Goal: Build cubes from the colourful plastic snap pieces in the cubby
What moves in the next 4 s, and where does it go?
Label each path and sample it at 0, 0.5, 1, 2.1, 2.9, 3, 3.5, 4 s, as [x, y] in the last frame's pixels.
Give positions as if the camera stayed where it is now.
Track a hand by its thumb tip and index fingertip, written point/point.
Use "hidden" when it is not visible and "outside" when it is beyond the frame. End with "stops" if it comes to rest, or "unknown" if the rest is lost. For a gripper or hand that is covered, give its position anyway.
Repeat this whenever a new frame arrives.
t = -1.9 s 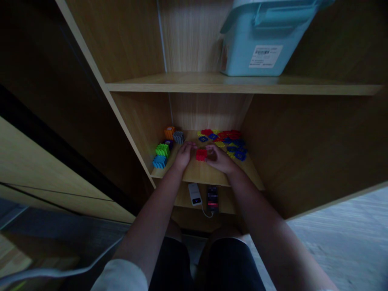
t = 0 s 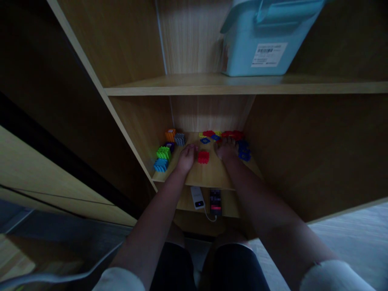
red plastic snap piece: hidden hidden [223, 132] [206, 147] [204, 150] [204, 151] stops
left hand: [192, 145]/[197, 150] [192, 145]/[197, 150] [191, 145]/[197, 150] [201, 149]/[201, 151] [192, 145]/[196, 150] stops
right hand: [216, 143]/[223, 139] [217, 143]/[226, 139] [225, 140]/[222, 135] [210, 151]/[210, 145] [207, 156]/[209, 152] [207, 157]/[209, 153] stops

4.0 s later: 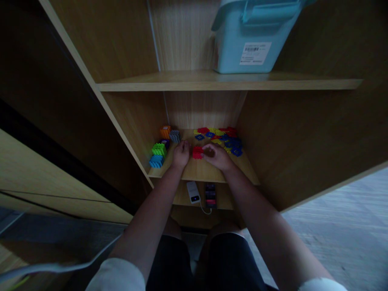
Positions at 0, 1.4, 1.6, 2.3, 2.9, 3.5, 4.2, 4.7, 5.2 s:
red plastic snap piece: hidden hidden hidden [203, 124] [209, 145] [209, 145] [210, 146] [207, 140] [199, 143]
left hand: [187, 141]/[189, 147] [187, 142]/[191, 147] [187, 142]/[191, 147] [187, 143]/[191, 147] [186, 142]/[190, 145] [186, 141]/[190, 146] [187, 141]/[190, 146] [189, 142]/[191, 143] [195, 145]/[195, 140]
right hand: [202, 155]/[203, 150] [205, 140]/[204, 138] [203, 138]/[201, 135] [205, 136]/[201, 126] [212, 149]/[212, 151] [213, 150]/[215, 148] [214, 150]/[216, 147] [210, 146]/[207, 140] [202, 149]/[199, 141]

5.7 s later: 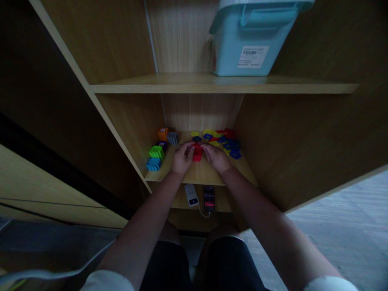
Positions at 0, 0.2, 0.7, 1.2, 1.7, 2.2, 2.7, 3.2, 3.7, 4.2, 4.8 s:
red plastic snap piece: hidden hidden hidden hidden hidden hidden [206, 148] [207, 148] [204, 144] [196, 146] [197, 147]
left hand: [193, 148]/[195, 144] [193, 148]/[195, 146] [198, 150]/[199, 149] [184, 144]/[187, 144] [185, 144]/[187, 145] [185, 144]/[188, 146] [185, 144]/[187, 146] [185, 143]/[187, 146] [190, 145]/[191, 148] [194, 150]/[194, 143] [195, 149]/[195, 148]
right hand: [203, 151]/[198, 145] [203, 150]/[199, 147] [202, 151]/[202, 149] [200, 155]/[203, 149] [199, 156]/[202, 150] [199, 157]/[202, 151] [210, 149]/[208, 148] [208, 151]/[212, 149] [202, 151]/[203, 145] [197, 157]/[194, 150] [203, 150]/[199, 148]

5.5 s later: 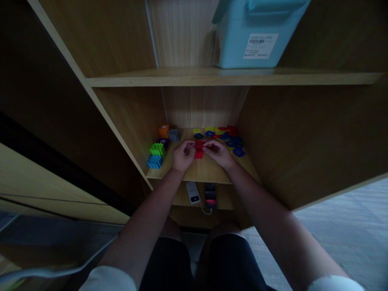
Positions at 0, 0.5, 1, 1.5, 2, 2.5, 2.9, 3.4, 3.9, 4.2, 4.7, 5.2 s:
red plastic snap piece: [209, 146] [209, 146] [209, 146] [209, 146] [209, 146] [211, 147] [213, 143] [199, 147] [200, 149] [201, 145] [198, 147] [198, 147]
left hand: [194, 146]/[195, 144] [186, 141]/[188, 142] [187, 141]/[188, 143] [189, 141]/[191, 144] [189, 141]/[191, 144] [188, 142]/[191, 144] [187, 141]/[189, 143] [196, 148]/[201, 144] [198, 147]/[200, 146] [197, 148]/[197, 143] [185, 146]/[189, 143] [185, 145]/[188, 143]
right hand: [203, 148]/[203, 147] [201, 152]/[203, 150] [201, 153]/[204, 150] [202, 153]/[203, 150] [212, 145]/[211, 144] [209, 149]/[212, 152] [209, 145]/[214, 142] [201, 153]/[199, 148] [204, 149]/[202, 148] [205, 147]/[205, 145] [202, 151]/[204, 146] [203, 152]/[204, 147]

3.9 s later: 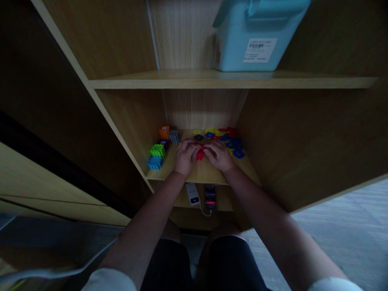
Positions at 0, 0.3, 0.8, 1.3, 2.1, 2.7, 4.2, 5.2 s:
left hand: [198, 149]/[200, 147] [197, 149]/[198, 145] [186, 147]/[189, 144] [185, 147]/[189, 144] [185, 147]/[188, 144] [184, 147]/[188, 144] [197, 148]/[200, 142] [189, 144]/[193, 143]
right hand: [204, 151]/[202, 149] [205, 149]/[205, 147] [202, 152]/[205, 148] [203, 153]/[205, 148] [220, 145]/[219, 145] [220, 139]/[223, 137] [203, 151]/[195, 146] [202, 150]/[201, 148]

